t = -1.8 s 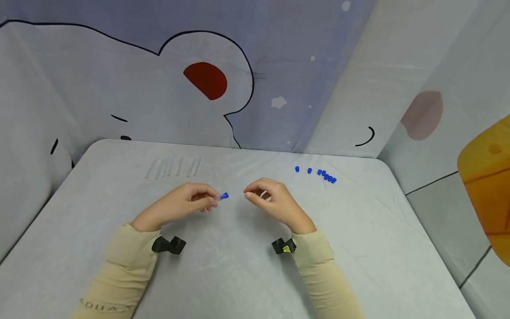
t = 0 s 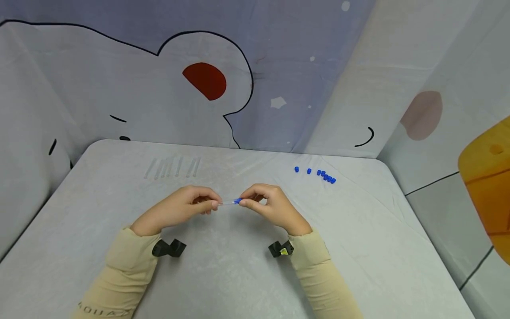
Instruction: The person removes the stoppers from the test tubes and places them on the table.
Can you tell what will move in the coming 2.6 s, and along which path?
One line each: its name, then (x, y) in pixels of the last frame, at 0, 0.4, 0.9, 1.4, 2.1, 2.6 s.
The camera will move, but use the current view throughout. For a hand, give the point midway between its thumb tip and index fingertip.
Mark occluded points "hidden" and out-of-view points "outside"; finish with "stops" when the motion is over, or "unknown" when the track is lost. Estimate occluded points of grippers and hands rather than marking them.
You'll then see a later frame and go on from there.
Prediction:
blue stopper: (237, 201) (238, 201) (239, 199) (239, 200) (240, 195) (243, 192)
right hand: (237, 202) (238, 202) (239, 200) (238, 202) (239, 196) (242, 191)

